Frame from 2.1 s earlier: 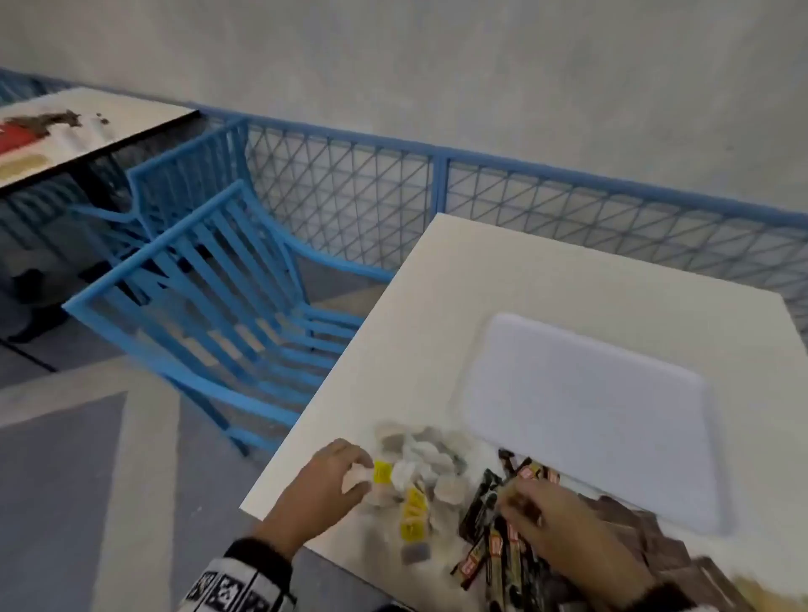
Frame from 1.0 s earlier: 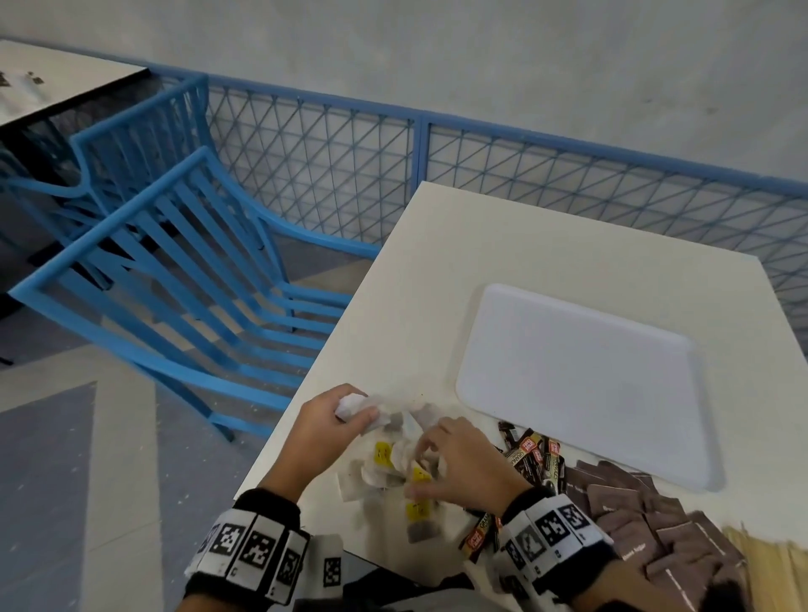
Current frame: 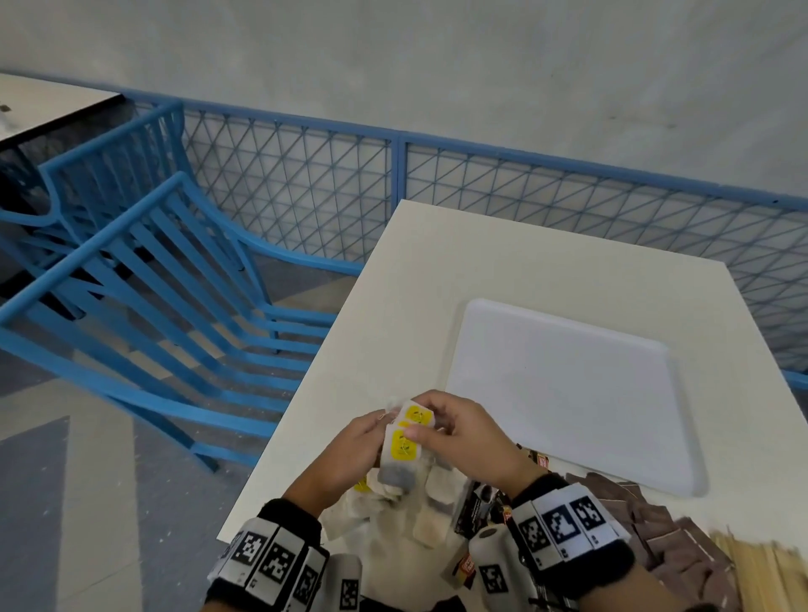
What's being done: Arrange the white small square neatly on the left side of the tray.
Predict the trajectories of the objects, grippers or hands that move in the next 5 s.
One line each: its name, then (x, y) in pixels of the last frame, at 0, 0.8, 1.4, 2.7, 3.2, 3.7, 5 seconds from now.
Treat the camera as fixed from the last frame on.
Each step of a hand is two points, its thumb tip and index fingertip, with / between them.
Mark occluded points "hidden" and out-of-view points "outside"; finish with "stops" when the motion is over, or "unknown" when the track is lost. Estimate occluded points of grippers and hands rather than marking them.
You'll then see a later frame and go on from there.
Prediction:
bunch of white tea bags with yellow tags: (403, 445) (372, 425) (413, 424) (454, 372) (431, 343) (433, 334) (436, 315)
white tea bag with yellow tag: hidden hidden (456, 460) (545, 366) (494, 311) (485, 300) (492, 275)
left hand: (398, 410)/(417, 431) (391, 424)/(389, 429) (427, 428)/(433, 428) (479, 379)/(466, 362) (446, 349)/(442, 334) (450, 339)/(446, 326) (466, 321)/(450, 310)
right hand: (403, 429)/(401, 419) (427, 558)/(420, 497) (469, 449)/(452, 438) (528, 376)/(540, 368) (486, 321)/(501, 315) (484, 310)/(502, 302) (471, 327)/(476, 327)

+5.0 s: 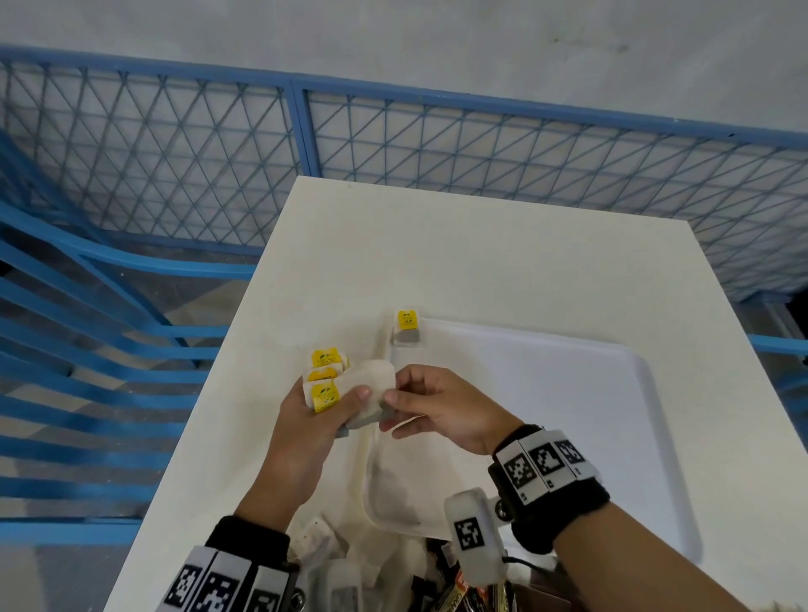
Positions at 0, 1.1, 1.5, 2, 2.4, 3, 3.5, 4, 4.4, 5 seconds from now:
plain white tea bag: (374, 382) (432, 321) stops
plain white tea bag: hidden hidden hidden (378, 384) (408, 347) (402, 337) stops
white tea bag with yellow tag: hidden hidden hidden hidden hidden hidden (351, 393) (365, 396) (386, 386) (432, 337)
left hand: (375, 393)/(354, 368) (359, 386)/(348, 368) (375, 373)/(361, 359) (364, 386)/(367, 368) (346, 388)/(351, 376) (344, 385)/(346, 371) (362, 384)/(358, 370) (369, 386)/(363, 370) (359, 386)/(367, 376) (347, 391)/(363, 379)
right hand: (385, 395)/(391, 397) (437, 333)/(457, 322) (397, 356)/(390, 370) (386, 394)/(392, 387) (415, 361)/(425, 348) (403, 347)/(424, 334) (381, 369)/(387, 376) (377, 414)/(376, 391) (396, 401)/(395, 392) (437, 349)/(447, 347)

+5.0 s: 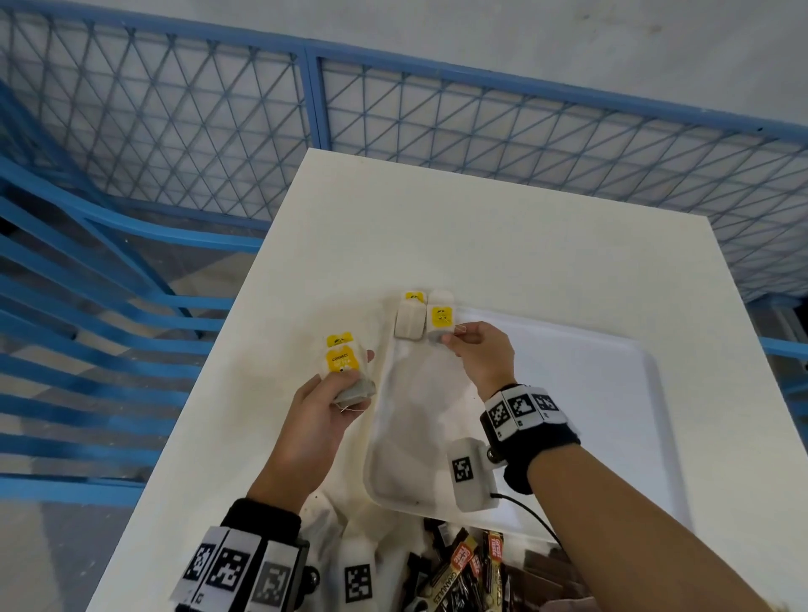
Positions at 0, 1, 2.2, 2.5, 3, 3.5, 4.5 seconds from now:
bunch of white tea bags with yellow tags: (346, 367) (355, 369) (332, 387) (310, 380) (311, 386) (322, 392) (346, 410)
white tea bag with yellow tag: hidden (365, 374) (392, 389) (423, 340) (405, 330) stops
white tea bag with yellow tag: hidden hidden hidden (325, 364) (323, 371) (347, 372) (445, 336)
left hand: (353, 370)/(370, 359) (373, 373)/(376, 365) (340, 375)/(350, 371) (315, 372)/(323, 365) (316, 380)/(322, 372) (337, 380)/(346, 374) (351, 406)/(364, 400)
right hand: (444, 333)/(455, 332) (394, 364)/(394, 367) (401, 399)/(402, 391) (424, 355)/(431, 353) (406, 343)/(426, 337) (390, 354)/(396, 368) (448, 350)/(452, 348)

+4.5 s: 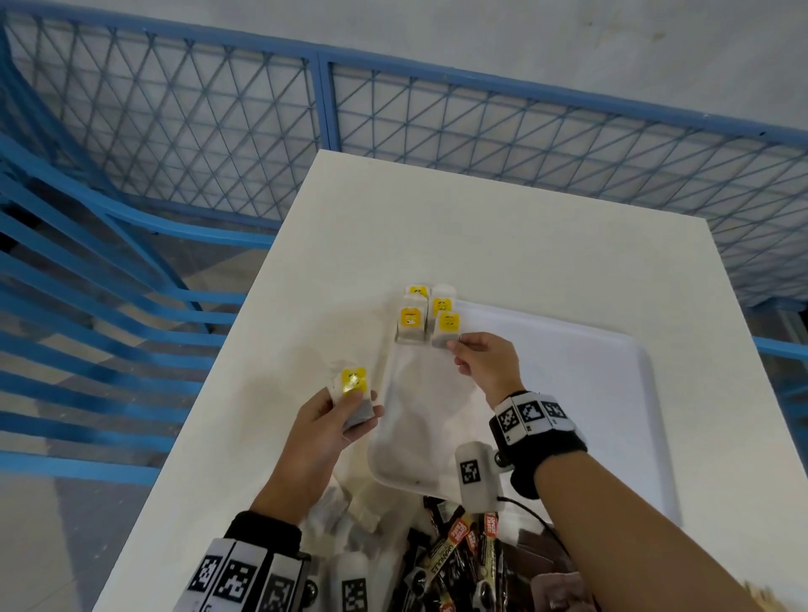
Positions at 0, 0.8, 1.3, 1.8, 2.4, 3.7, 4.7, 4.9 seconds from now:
bunch of white tea bags with yellow tags: (352, 392) (372, 389) (378, 398) (343, 395) (350, 397) hidden hidden hidden
plain white tea bag: hidden hidden (391, 370) (413, 347) (409, 332) stops
white tea bag with yellow tag: hidden hidden hidden (342, 390) (349, 390) (425, 367) (439, 333) (439, 334)
plain white tea bag: hidden hidden hidden hidden hidden (370, 394) (409, 345) (409, 344)
left hand: (357, 389)/(369, 384) (373, 388)/(382, 383) (379, 398)/(397, 390) (346, 395)/(363, 403) (352, 393)/(367, 397) (371, 410)/(375, 422) (401, 353)/(395, 341) (399, 348)/(386, 334)
right hand: (449, 341)/(454, 340) (427, 343)/(429, 347) (403, 393)/(397, 383) (422, 363)/(427, 359) (416, 344)/(432, 337) (428, 381)/(440, 371) (444, 342)/(462, 329) (443, 340)/(464, 326)

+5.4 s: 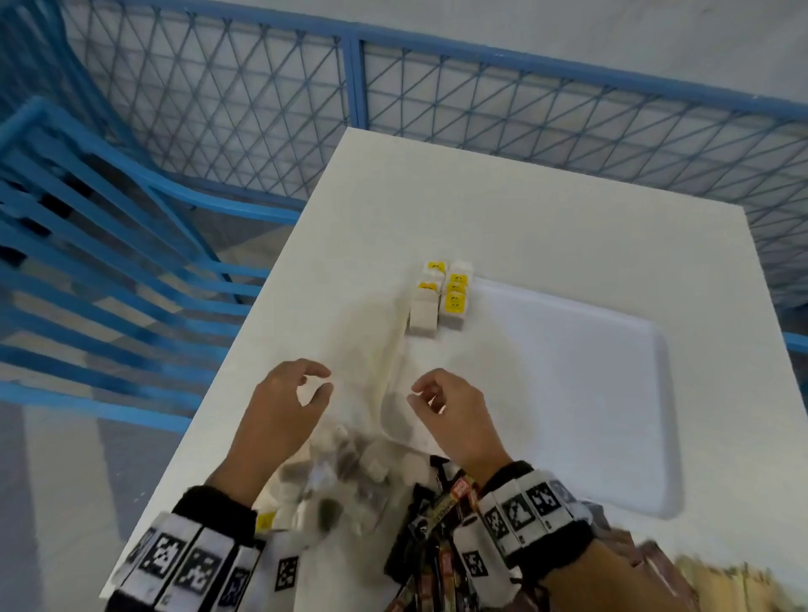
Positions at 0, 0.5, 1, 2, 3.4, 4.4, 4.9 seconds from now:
bunch of white tea bags: (322, 505) (291, 529) (291, 540) (253, 539) (312, 445) (275, 468) (282, 466)
bunch of white tea bags: hidden (365, 507) (365, 524) (315, 530) (333, 491) (366, 450) (372, 445)
left hand: (328, 382)/(331, 372) (296, 554)/(261, 491) (278, 542)/(273, 528) (253, 530)/(256, 516) (326, 452)/(320, 456) (303, 439)/(311, 433) (315, 437)/(322, 430)
right hand: (412, 390)/(413, 387) (372, 457)/(369, 453) (367, 513)/(356, 492) (310, 535)/(310, 531) (328, 492)/(324, 480) (352, 435)/(349, 412) (359, 432)/(350, 412)

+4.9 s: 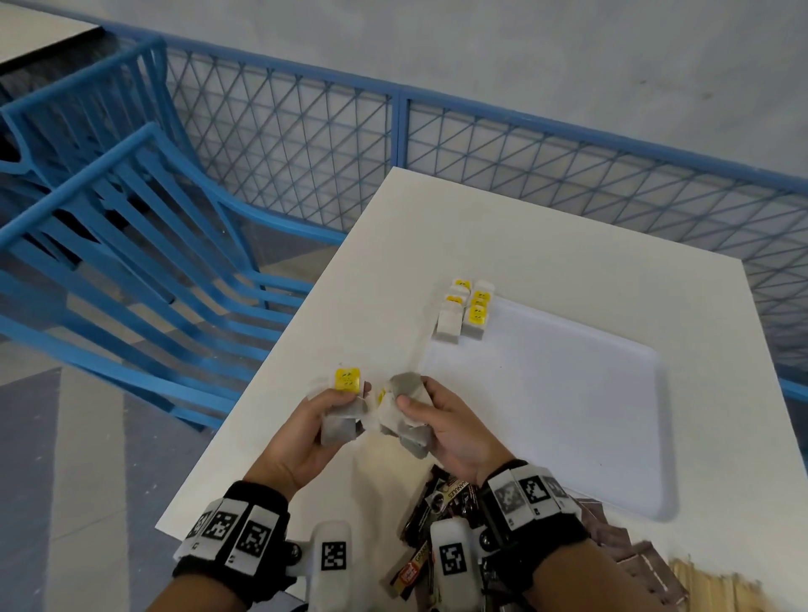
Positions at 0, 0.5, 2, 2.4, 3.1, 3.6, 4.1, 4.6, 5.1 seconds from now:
bunch of white tea bags: (341, 405) (365, 411) (363, 408) (352, 389) (361, 389) (369, 389) (377, 386) stops
bunch of white tea bags: (405, 411) (373, 409) hidden hidden hidden hidden hidden hidden hidden
plain white tea bag: hidden hidden (446, 368) (466, 334) (471, 325) stops
left hand: (363, 394)/(371, 387) (353, 363)/(397, 382) (374, 415)/(382, 383) (364, 384)/(364, 361) (377, 385)/(373, 364) (388, 387)/(383, 365) (396, 375)/(392, 358) (397, 396)/(399, 368) (398, 396)/(398, 362)
right hand: (396, 398)/(389, 383) (365, 396)/(359, 384) (449, 378)/(446, 378) (471, 349)/(467, 344) (477, 336)/(484, 340) (474, 335)/(481, 334) (399, 388)/(404, 380) (411, 382)/(397, 364) (418, 365)/(418, 369)

